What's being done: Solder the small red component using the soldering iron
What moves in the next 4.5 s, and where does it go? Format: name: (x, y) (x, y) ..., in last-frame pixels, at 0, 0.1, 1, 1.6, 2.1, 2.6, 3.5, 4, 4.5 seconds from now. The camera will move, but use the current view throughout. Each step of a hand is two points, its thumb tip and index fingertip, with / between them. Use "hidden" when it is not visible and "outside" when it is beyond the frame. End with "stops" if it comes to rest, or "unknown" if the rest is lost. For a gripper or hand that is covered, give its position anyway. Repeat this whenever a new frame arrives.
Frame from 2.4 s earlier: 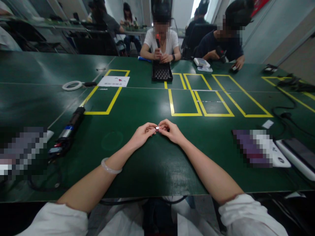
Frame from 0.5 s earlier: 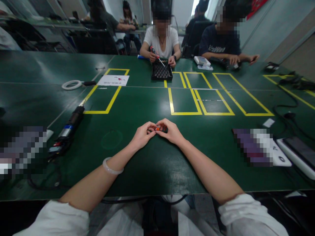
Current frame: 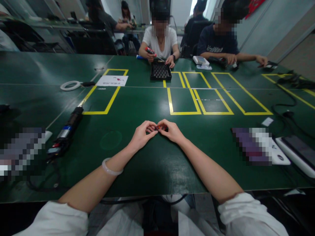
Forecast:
black and blue corded soldering tool: (66, 130) (66, 130) (66, 130) (66, 130) (66, 130) (66, 130) (66, 130) (65, 131) (83, 126)
left hand: (157, 132)/(157, 127) (158, 131)/(156, 127) (155, 130)/(155, 126) (155, 130)/(155, 127) (156, 129)/(156, 127) (155, 130)/(156, 127) (139, 123)/(138, 114) (69, 149)/(64, 138) (87, 145)/(81, 133)

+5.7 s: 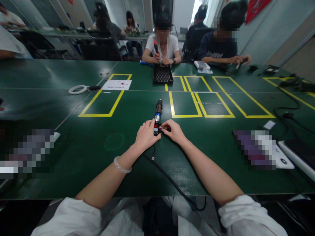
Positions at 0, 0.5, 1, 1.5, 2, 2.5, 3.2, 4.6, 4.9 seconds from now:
black and blue corded soldering tool: (158, 117) (158, 117) (158, 116) (151, 118) (106, 123) (83, 125) stops
small red component: (162, 127) (162, 127) (161, 127) (150, 130) (105, 136) (82, 138) (81, 136) (160, 126) (161, 126)
left hand: (159, 134)/(155, 119) (160, 133)/(156, 119) (161, 128)/(155, 120) (151, 131)/(146, 119) (107, 136)/(99, 126) (84, 137)/(76, 130) (83, 137)/(80, 135) (161, 124)/(161, 124) (161, 125)/(161, 126)

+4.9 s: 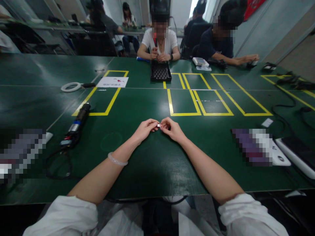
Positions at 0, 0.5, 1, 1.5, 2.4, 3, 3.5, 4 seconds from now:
black and blue corded soldering tool: (76, 125) (76, 125) (76, 125) (76, 125) (76, 125) (76, 125) (85, 123) (93, 121)
left hand: (159, 124)/(160, 124) (161, 128)/(160, 125) (160, 128)/(158, 125) (159, 127)/(158, 124) (158, 127)/(158, 125) (135, 129)/(134, 119) unknown

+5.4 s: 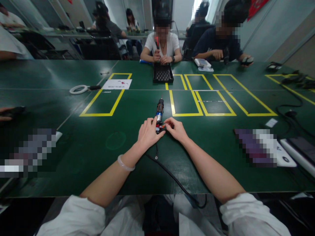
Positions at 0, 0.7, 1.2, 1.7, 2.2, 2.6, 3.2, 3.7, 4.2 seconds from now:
black and blue corded soldering tool: (159, 115) (159, 115) (126, 121) (103, 124) (78, 127) stops
small red component: (163, 127) (159, 127) (125, 135) (102, 137) (76, 141) (82, 129) (162, 123) stops
left hand: (163, 131)/(158, 118) (160, 128)/(156, 116) (127, 135)/(121, 124) unknown

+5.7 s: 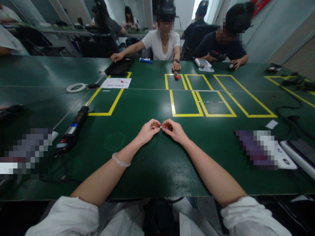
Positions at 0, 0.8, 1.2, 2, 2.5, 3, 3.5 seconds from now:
black and blue corded soldering tool: (73, 128) (73, 128) (73, 128) (73, 128) (82, 125) (88, 123) (143, 116)
left hand: (161, 130)/(160, 126) (160, 131)/(160, 126) (160, 130)/(160, 126) (134, 129)/(136, 121) unknown

